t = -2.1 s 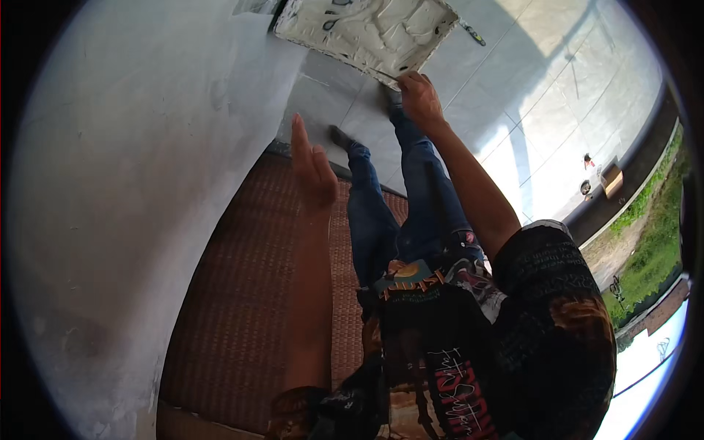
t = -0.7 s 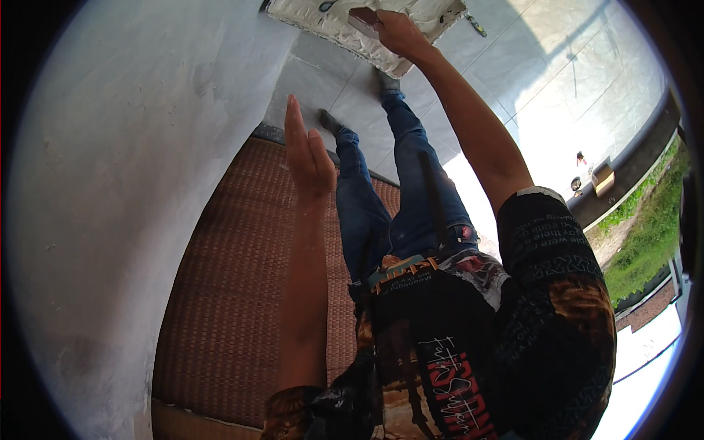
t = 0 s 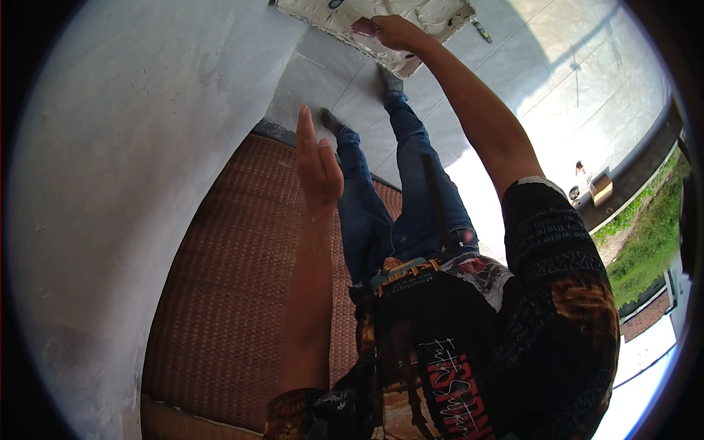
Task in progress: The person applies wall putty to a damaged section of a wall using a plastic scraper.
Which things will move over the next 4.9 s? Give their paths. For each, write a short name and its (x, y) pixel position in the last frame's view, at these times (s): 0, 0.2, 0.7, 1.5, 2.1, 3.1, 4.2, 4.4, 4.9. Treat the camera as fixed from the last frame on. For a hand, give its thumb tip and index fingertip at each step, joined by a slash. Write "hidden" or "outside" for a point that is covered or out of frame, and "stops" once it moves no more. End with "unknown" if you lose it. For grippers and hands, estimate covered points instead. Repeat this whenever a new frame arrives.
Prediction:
pink plastic putty scraper: (366, 30) (363, 36) (359, 48) (133, 355) (132, 424) (98, 407) (97, 394) (105, 386) (102, 380)
right hand: (375, 32)/(375, 27) (374, 40)/(372, 34) (373, 50)/(362, 47) (150, 360)/(135, 348) (143, 417)/(135, 428) (99, 394)/(103, 414) (95, 381)/(101, 404) (108, 373)/(110, 395) (103, 367)/(105, 391)

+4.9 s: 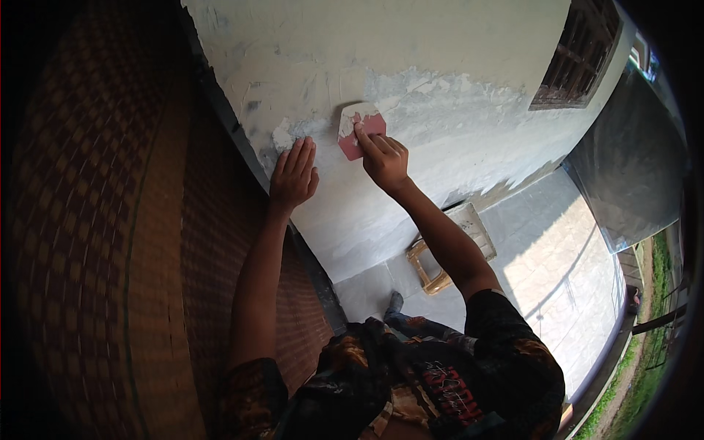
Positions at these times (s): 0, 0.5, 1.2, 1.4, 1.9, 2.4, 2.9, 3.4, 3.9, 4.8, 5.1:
pink plastic putty scraper: (361, 129) (349, 133) (339, 102) (328, 145) (337, 146) (340, 146) (332, 144) (332, 145) (329, 146) (346, 126) (356, 95)
right hand: (368, 141)/(356, 122) (356, 149)/(341, 127) (347, 122)/(339, 93) (337, 158)/(324, 135) (342, 160)/(333, 138) (345, 157)/(338, 133) (338, 158)/(330, 134) (338, 160)/(330, 135) (332, 162)/(324, 137) (349, 146)/(342, 120) (359, 117)/(358, 85)

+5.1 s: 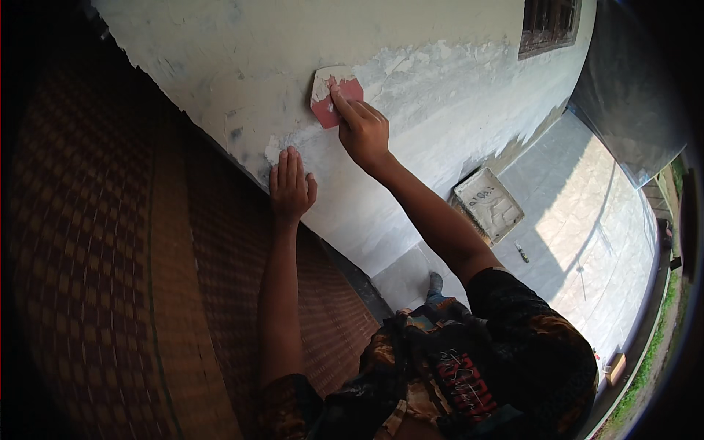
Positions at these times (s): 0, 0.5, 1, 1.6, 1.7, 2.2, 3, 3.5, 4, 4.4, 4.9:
pink plastic putty scraper: (336, 95) (331, 98) (328, 102) (319, 141) (320, 154) (320, 152) (338, 121) (328, 134) (320, 137) (314, 130) (310, 146)
right hand: (345, 114)/(333, 84) (342, 118)/(327, 89) (339, 122)/(323, 95) (330, 158)/(313, 137) (332, 165)/(316, 145) (332, 165)/(315, 144) (346, 137)/(334, 112) (337, 150)/(326, 127) (328, 154)/(318, 127) (321, 150)/(310, 124) (317, 166)/(305, 139)

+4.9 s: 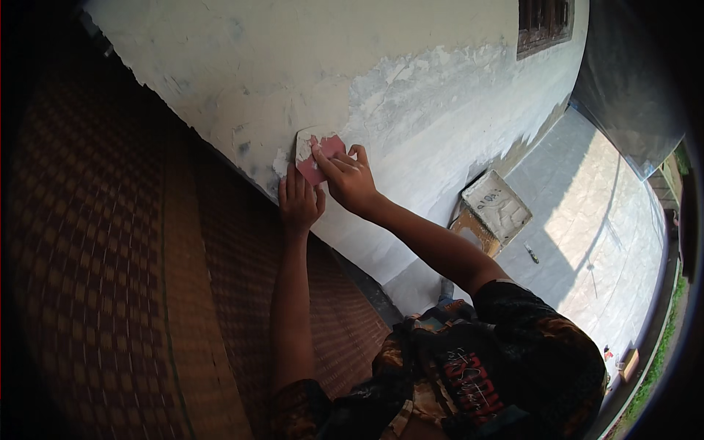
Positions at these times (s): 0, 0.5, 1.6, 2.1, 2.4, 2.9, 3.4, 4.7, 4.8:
pink plastic putty scraper: (319, 154) (331, 147) (329, 122) (330, 102) (314, 171) (326, 167) (327, 168) (339, 136) (328, 167)
right hand: (327, 174)/(314, 147) (342, 163)/(327, 141) (339, 142)/(323, 117) (340, 126)/(325, 98) (328, 186)/(310, 166) (339, 176)/(327, 154) (339, 185)/(324, 165) (346, 155)/(334, 131) (341, 177)/(326, 157)

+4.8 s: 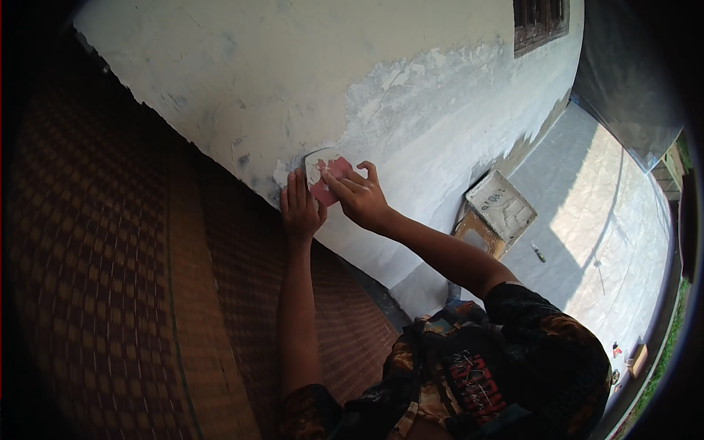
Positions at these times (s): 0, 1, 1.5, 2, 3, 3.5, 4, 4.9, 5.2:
pink plastic putty scraper: (328, 175) (329, 163) (342, 181) (432, 151) (507, 232) (485, 226) (487, 232) (504, 230) (506, 205)
left hand: (317, 195)/(302, 175) (319, 194)/(303, 174) (318, 194)/(304, 174) (359, 192)/(342, 167) (480, 221)/(478, 208) (482, 237)/(477, 226) (477, 239)/(471, 230) (476, 233)/(469, 224) (470, 213)/(460, 201)
right hand: (341, 185)/(326, 166) (343, 178)/(327, 159) (351, 196)/(338, 174) (432, 166)/(429, 162) (510, 234)/(510, 236) (493, 230)/(491, 227) (491, 235)/(490, 232) (507, 227)/(503, 231) (512, 206)/(507, 206)

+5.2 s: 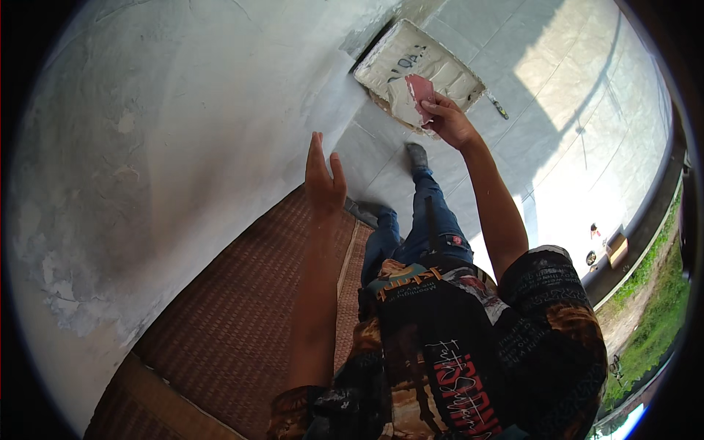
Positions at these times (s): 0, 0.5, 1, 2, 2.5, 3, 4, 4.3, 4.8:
pink plastic putty scraper: (412, 101) (275, 134) (140, 265) (111, 255) (120, 257) (123, 260) (113, 254) (88, 280) (88, 279)
left hand: (334, 154)/(316, 133) (222, 227)/(185, 218) (161, 310)/(132, 315) (145, 269)/(120, 275) (145, 268)/(119, 274) (143, 272)/(123, 275) stops
right hand: (424, 103)/(415, 101) (295, 145)/(283, 124) (158, 274)/(148, 260) (134, 245)/(110, 269) (141, 248)/(115, 270) (145, 251)/(119, 272) (132, 246)/(104, 264) (111, 266)/(80, 296) (109, 266)/(80, 293)

